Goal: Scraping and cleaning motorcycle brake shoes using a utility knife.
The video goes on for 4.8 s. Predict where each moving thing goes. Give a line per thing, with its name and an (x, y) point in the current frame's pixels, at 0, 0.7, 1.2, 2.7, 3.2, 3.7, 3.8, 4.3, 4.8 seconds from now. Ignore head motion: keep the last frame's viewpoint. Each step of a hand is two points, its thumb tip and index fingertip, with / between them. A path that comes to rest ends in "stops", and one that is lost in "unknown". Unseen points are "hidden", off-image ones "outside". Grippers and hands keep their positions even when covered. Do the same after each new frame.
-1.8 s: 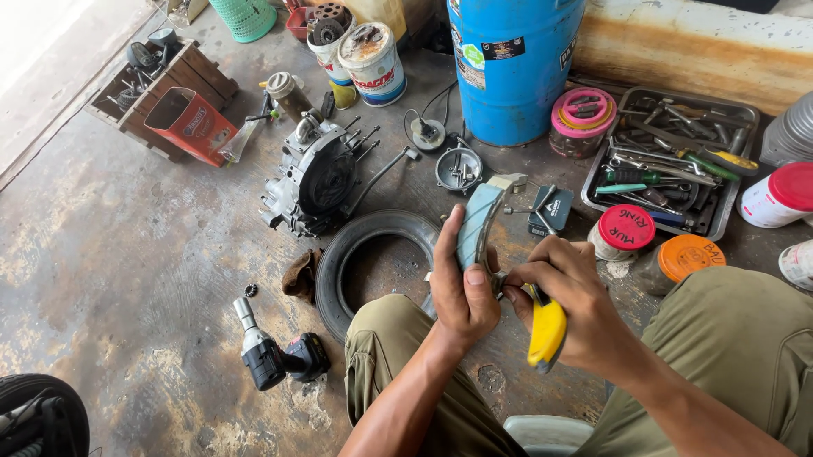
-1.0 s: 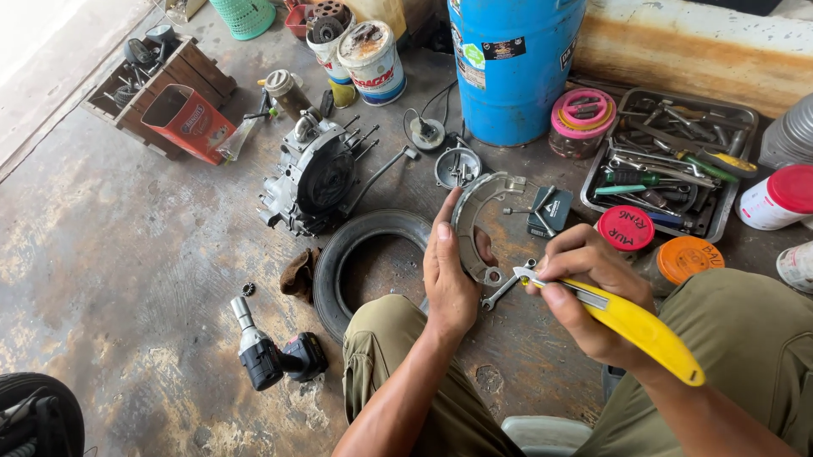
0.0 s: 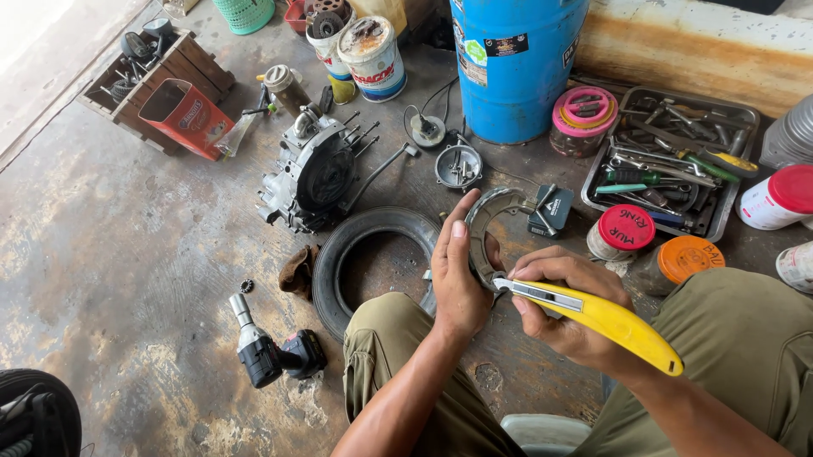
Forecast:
curved metal brake shoe: (479, 225) (470, 231) (467, 230) (490, 229) stops
yellow utility knife: (597, 316) (568, 341) (580, 328) (601, 309) (601, 303) (596, 311) (600, 306) (598, 311) (595, 312)
left hand: (457, 226)/(469, 190) (446, 238)/(467, 201) (444, 233)/(465, 196) (467, 230)/(489, 196) (472, 231)/(494, 197) stops
right hand: (515, 300)/(523, 282) (503, 310)/(506, 285) (508, 301)/(515, 278) (526, 294)/(527, 277) (525, 299)/(527, 285) (522, 307)/(525, 298) (524, 300)/(525, 288) (524, 303)/(527, 294) (522, 305)/(523, 295)

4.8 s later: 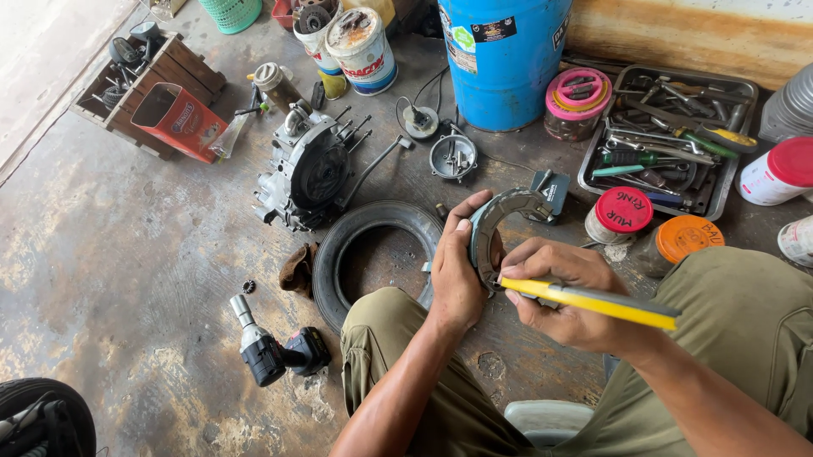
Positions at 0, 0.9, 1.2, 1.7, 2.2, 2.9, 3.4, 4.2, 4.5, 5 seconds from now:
curved metal brake shoe: (485, 221) (483, 221) (482, 221) (477, 220) (479, 212) (450, 219) stops
yellow utility knife: (586, 300) (586, 308) (586, 306) (611, 282) (617, 283) (595, 317) (596, 318) (592, 320) (595, 312) (600, 295)
left hand: (465, 223)/(486, 190) (464, 223)/(483, 189) (462, 223)/(483, 188) (454, 216)/(468, 187) (450, 215)/(475, 180) (433, 243)/(429, 202) stops
right hand: (513, 295)/(513, 285) (513, 300)/(513, 290) (511, 303)/(511, 293) (530, 283)/(529, 269) (533, 273)/(537, 256) (514, 277)/(524, 269) (517, 277)/(523, 271) (510, 284)/(517, 276) (512, 278)/(522, 271) (516, 277)/(524, 268)

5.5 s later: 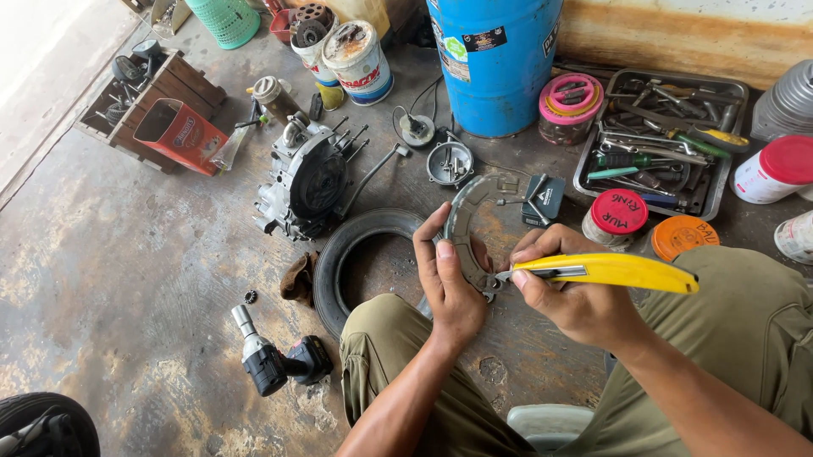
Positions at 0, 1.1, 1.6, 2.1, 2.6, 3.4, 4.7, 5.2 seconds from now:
curved metal brake shoe: (460, 226) (473, 222) (478, 222) (491, 222) (493, 221) (487, 220) (449, 215) (450, 218)
yellow utility knife: (602, 269) (603, 270) (613, 274) (606, 269) (606, 268) (621, 281) (612, 219) (557, 232)
left hand: (438, 243)/(441, 206) (443, 240)/(458, 204) (446, 234)/(466, 198) (456, 231)/(479, 201) (459, 228)/(485, 199) (455, 230)/(477, 199) (462, 240)/(428, 192) (490, 235)/(424, 200)
right hand: (520, 280)/(525, 268) (518, 292)/(522, 275) (524, 290)/(527, 276) (519, 293)/(521, 278) (522, 300)/(523, 286) (527, 289)/(530, 273) (569, 215)/(546, 196) (521, 243)/(511, 233)

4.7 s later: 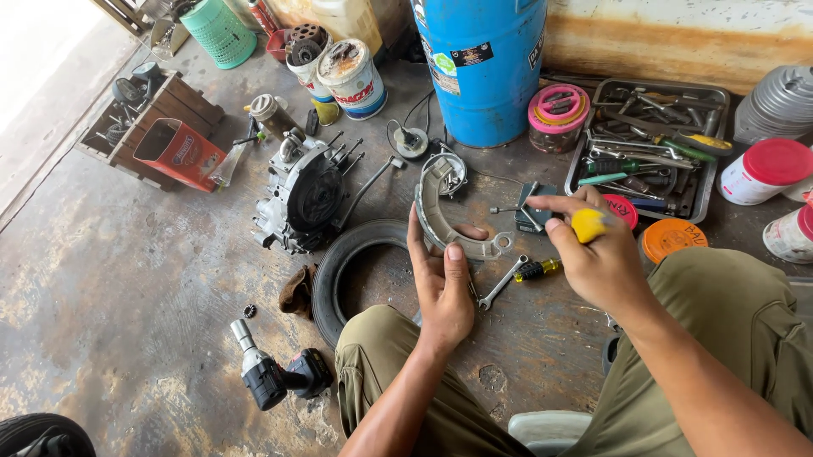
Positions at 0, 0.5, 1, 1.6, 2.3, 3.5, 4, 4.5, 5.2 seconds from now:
curved metal brake shoe: (436, 225) (437, 228) (488, 287) (512, 311) (512, 318) (511, 298) (505, 310) (498, 263) (497, 256)
yellow utility knife: (589, 225) (539, 239) (552, 250) (547, 257) (541, 264) (539, 259) (549, 258) (516, 307) (528, 299)
left hand: (448, 248)/(415, 204) (475, 242)/(411, 212) (483, 250)/(454, 195) (500, 256)/(502, 238) (496, 256)/(496, 252) (501, 247)/(499, 249) (478, 245)/(477, 233) (497, 263)/(486, 244) (476, 256)/(474, 252)
right hand: (549, 222)/(527, 205) (506, 250)/(496, 241) (514, 258)/(503, 241) (532, 258)/(507, 248) (526, 265)/(503, 257) (520, 260)/(509, 248) (528, 261)/(506, 247) (501, 277)/(498, 255) (507, 274)/(509, 249)

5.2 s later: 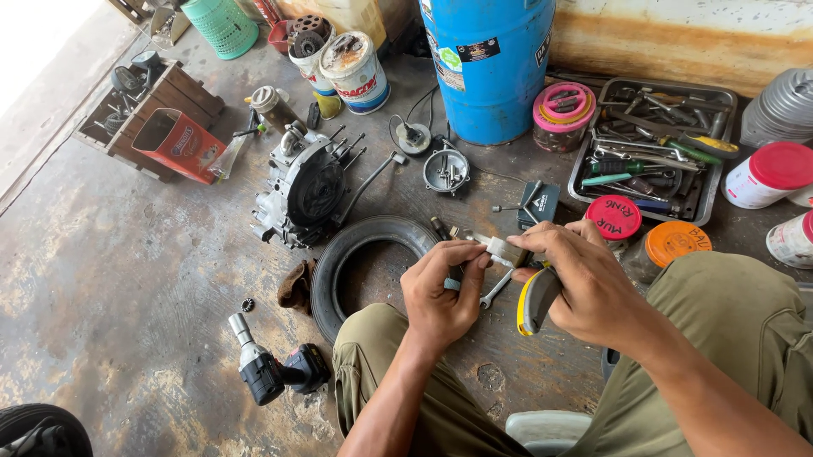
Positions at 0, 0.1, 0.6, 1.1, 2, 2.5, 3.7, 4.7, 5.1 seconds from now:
curved metal brake shoe: (506, 254) (505, 256) (494, 273) (555, 316) (550, 330) (545, 323) (507, 289) (497, 276) (498, 270)
yellow utility knife: (536, 298) (537, 301) (557, 270) (595, 227) (565, 230) (578, 230) (563, 257) (537, 290) (530, 285)
left hand: (484, 254)/(482, 250) (484, 253)/(484, 253) (450, 257)/(462, 262) (485, 266)/(486, 237) (492, 274)/(498, 265) (506, 274)/(498, 256) (493, 250)/(483, 245) (478, 251)/(475, 257) (477, 258)/(475, 263)
right hand: (514, 273)/(517, 247) (516, 275)/(517, 250) (532, 268)/(518, 240) (554, 250)/(534, 245) (535, 261)/(524, 277) (544, 255)/(523, 264) (528, 260)/(510, 245) (508, 270)/(496, 240) (505, 264)/(497, 238)

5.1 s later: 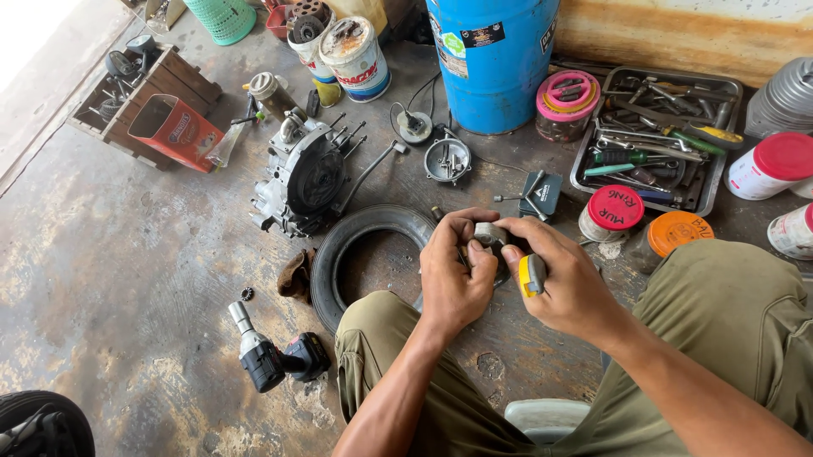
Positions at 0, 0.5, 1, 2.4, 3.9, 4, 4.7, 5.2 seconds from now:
curved metal brake shoe: (498, 259) (506, 277) (504, 276) (540, 313) (541, 320) stops
yellow utility knife: (531, 274) (561, 241) (558, 249) (557, 219) (568, 229) stops
left hand: (477, 247)/(475, 252) (460, 229)/(467, 246) (485, 245)/(478, 248) (494, 258)/(496, 253) stops
right hand: (506, 253)/(497, 227) (528, 243)/(511, 228) (518, 246)/(503, 227) (534, 252)/(517, 263) (536, 249)/(529, 279) (536, 249)/(525, 277) (531, 254)/(509, 263) (533, 253)/(513, 261)

